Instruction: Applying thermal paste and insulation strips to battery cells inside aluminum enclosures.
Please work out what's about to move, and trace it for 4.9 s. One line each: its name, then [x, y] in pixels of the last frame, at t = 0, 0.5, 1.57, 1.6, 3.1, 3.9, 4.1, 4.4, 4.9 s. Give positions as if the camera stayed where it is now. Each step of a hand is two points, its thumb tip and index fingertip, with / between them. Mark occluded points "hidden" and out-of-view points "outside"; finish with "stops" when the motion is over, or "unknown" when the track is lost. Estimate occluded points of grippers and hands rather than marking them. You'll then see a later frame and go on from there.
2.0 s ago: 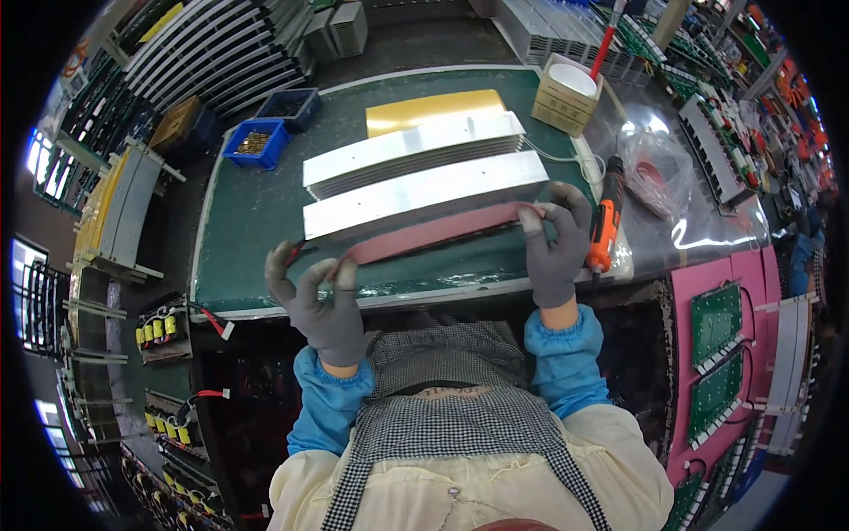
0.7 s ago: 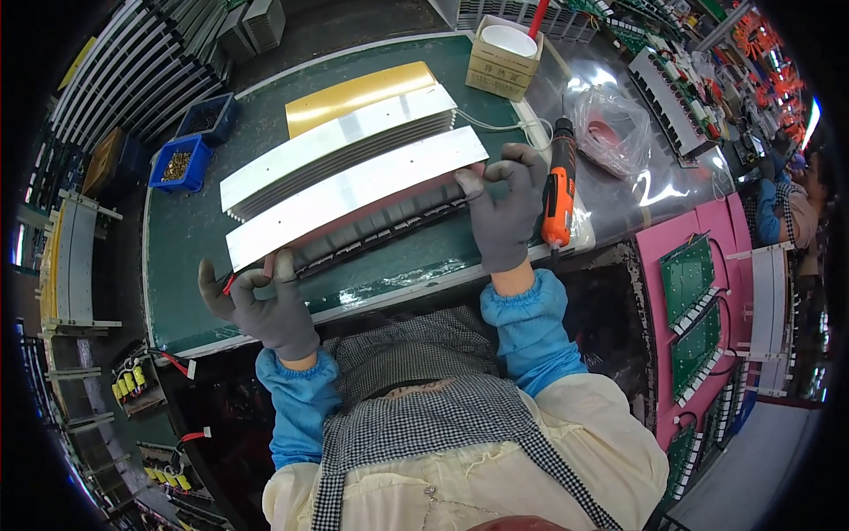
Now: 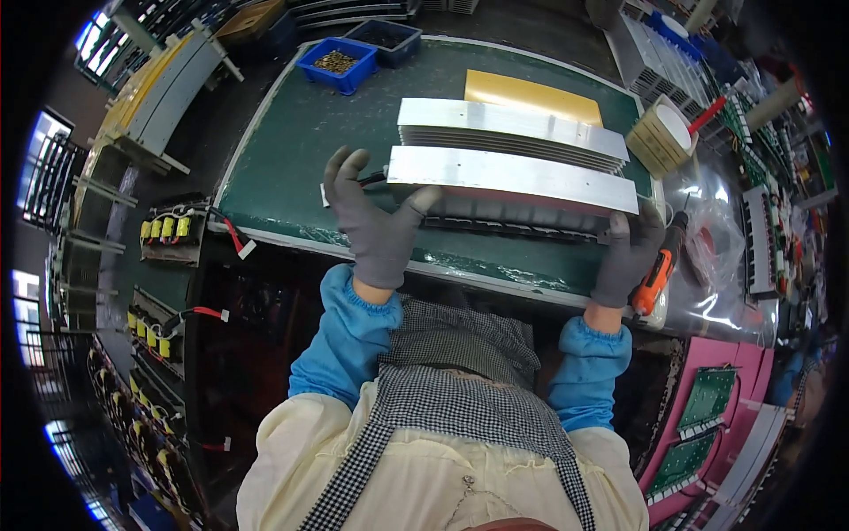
pink insulation strip: [517, 199] [525, 199] [535, 197] [535, 197] [553, 197] [531, 198] [531, 198] hidden hidden
left hand: [436, 190]/[360, 155] [435, 187]/[371, 147] [430, 186]/[367, 145] [431, 187]/[368, 144] [440, 192]/[353, 118] [446, 195]/[360, 124] [455, 219]/[353, 123] [476, 197]/[391, 104] [298, 162]/[266, 146]
right hand: [616, 212]/[641, 200] [613, 210]/[637, 199] [610, 210]/[635, 200] [611, 211]/[636, 201] [604, 208]/[670, 207] [615, 212]/[665, 205] [558, 226]/[667, 211] [509, 196]/[608, 160] [727, 251]/[734, 241]

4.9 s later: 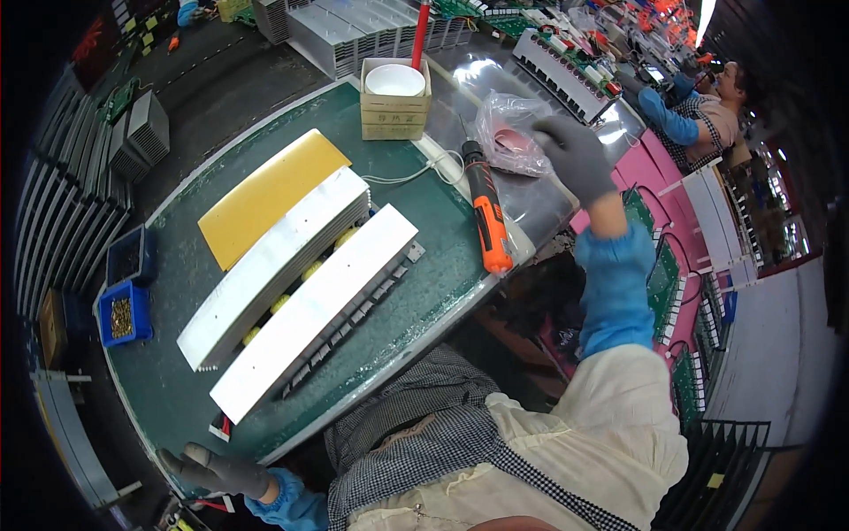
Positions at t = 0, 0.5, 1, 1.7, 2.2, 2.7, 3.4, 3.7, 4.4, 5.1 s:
pink insulation strip: hidden [523, 88] [187, 162] [256, 243] [240, 212] [240, 227] [260, 244] [261, 246] hidden hidden
left hand: [186, 448]/[159, 449] [178, 424]/[160, 419] [126, 441]/[80, 391] [166, 334]/[190, 297] [178, 275]/[179, 261] [176, 284]/[182, 272] [190, 299]/[207, 289] [189, 302]/[210, 292] [189, 310]/[209, 300] [216, 352]/[184, 275]
right hand: [537, 139]/[535, 123] [547, 90]/[542, 81] [173, 145]/[172, 133] [256, 273]/[202, 228] [323, 161]/[287, 146] [307, 161]/[297, 163] [332, 163]/[319, 179] [335, 163]/[320, 181] [343, 156]/[320, 172] [358, 225]/[303, 150]

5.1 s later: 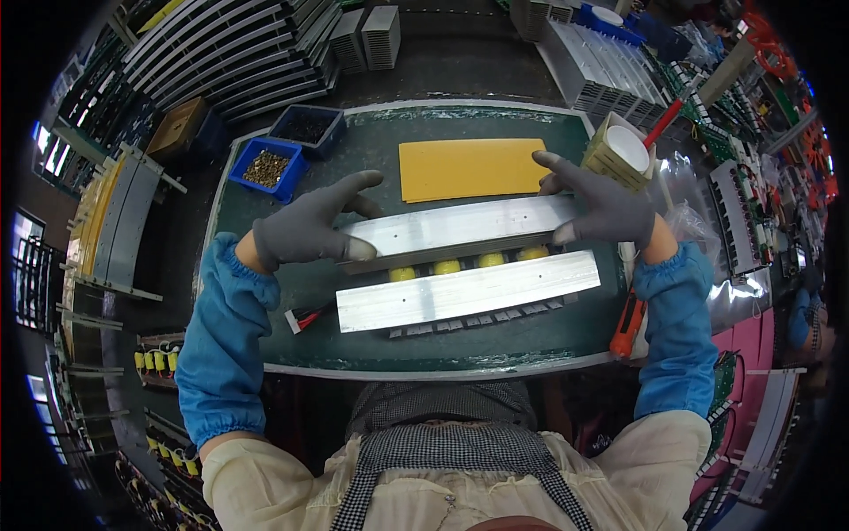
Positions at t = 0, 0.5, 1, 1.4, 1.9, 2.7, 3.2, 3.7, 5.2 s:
pink insulation strip: hidden hidden hidden [447, 233] [447, 233] [434, 238] [432, 210] [444, 243] [439, 234]
left hand: [370, 264]/[367, 179] [366, 264]/[367, 184] [367, 258]/[366, 183] [294, 199]/[287, 152] [345, 212]/[358, 200] [350, 254]/[355, 237] [350, 208]/[352, 192] [351, 256]/[355, 247] [374, 243]/[356, 246]
right hand: [555, 248]/[539, 155] [553, 251]/[542, 155] [569, 249]/[556, 144] [621, 214]/[607, 125] [571, 190]/[547, 160] [548, 176]/[531, 158] [563, 177]/[546, 147] [588, 183]/[576, 158] unknown

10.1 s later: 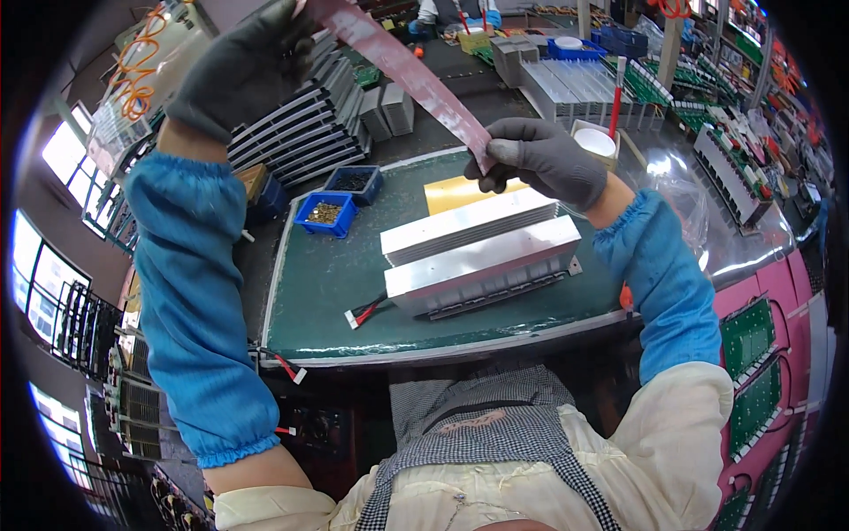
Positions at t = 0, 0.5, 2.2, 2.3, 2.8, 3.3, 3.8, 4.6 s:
pink insulation strip: [403, 68] [412, 139] [394, 153] [396, 153] [423, 138] [451, 133] [452, 155] [456, 191]
left hand: [281, 11]/[313, 13] [317, 165]/[330, 167] [370, 216]/[394, 201] [369, 216]/[393, 202] [401, 194]/[422, 190] [430, 185]/[449, 187] [389, 187]/[402, 188] [391, 214]/[399, 206]
right hand: [498, 146]/[474, 149] [505, 122]/[493, 125] [395, 87]/[390, 89] [395, 87]/[391, 88] [425, 75]/[420, 80] [464, 71]/[457, 79] [517, 124]/[514, 127] [533, 169]/[521, 168]

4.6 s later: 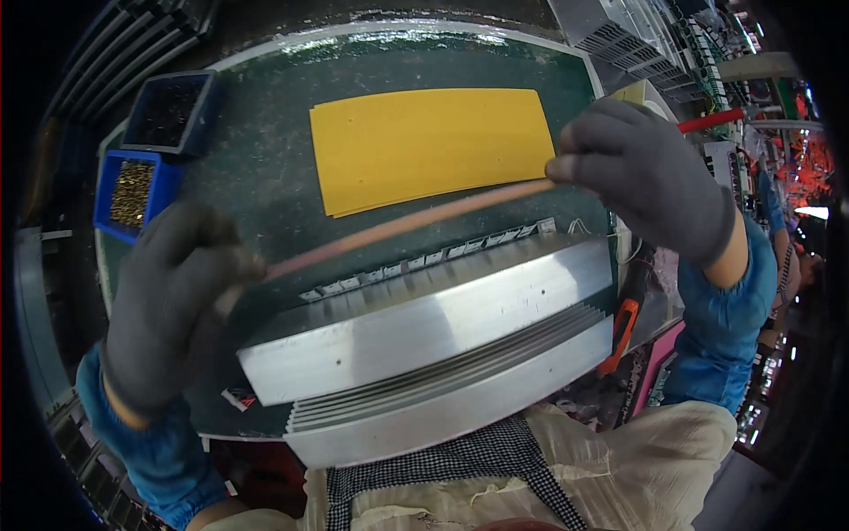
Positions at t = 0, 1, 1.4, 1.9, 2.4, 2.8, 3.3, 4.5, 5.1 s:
pink insulation strip: [405, 224] [412, 277] [412, 274] [410, 272] hidden hidden hidden hidden hidden
left hand: [235, 288]/[249, 271] [249, 322]/[250, 304] [249, 315]/[264, 302] [250, 319]/[271, 309] [231, 321]/[267, 301] [272, 378]/[258, 256] [291, 355]/[271, 263] [297, 347]/[279, 257] [294, 364]/[277, 268]
right hand: [586, 182]/[565, 169] [582, 222]/[551, 221] [581, 211]/[545, 214] [584, 220]/[546, 215] [600, 268]/[561, 200] [562, 305]/[591, 158] [552, 273]/[570, 151] [388, 329]/[276, 220] [477, 303]/[431, 176]

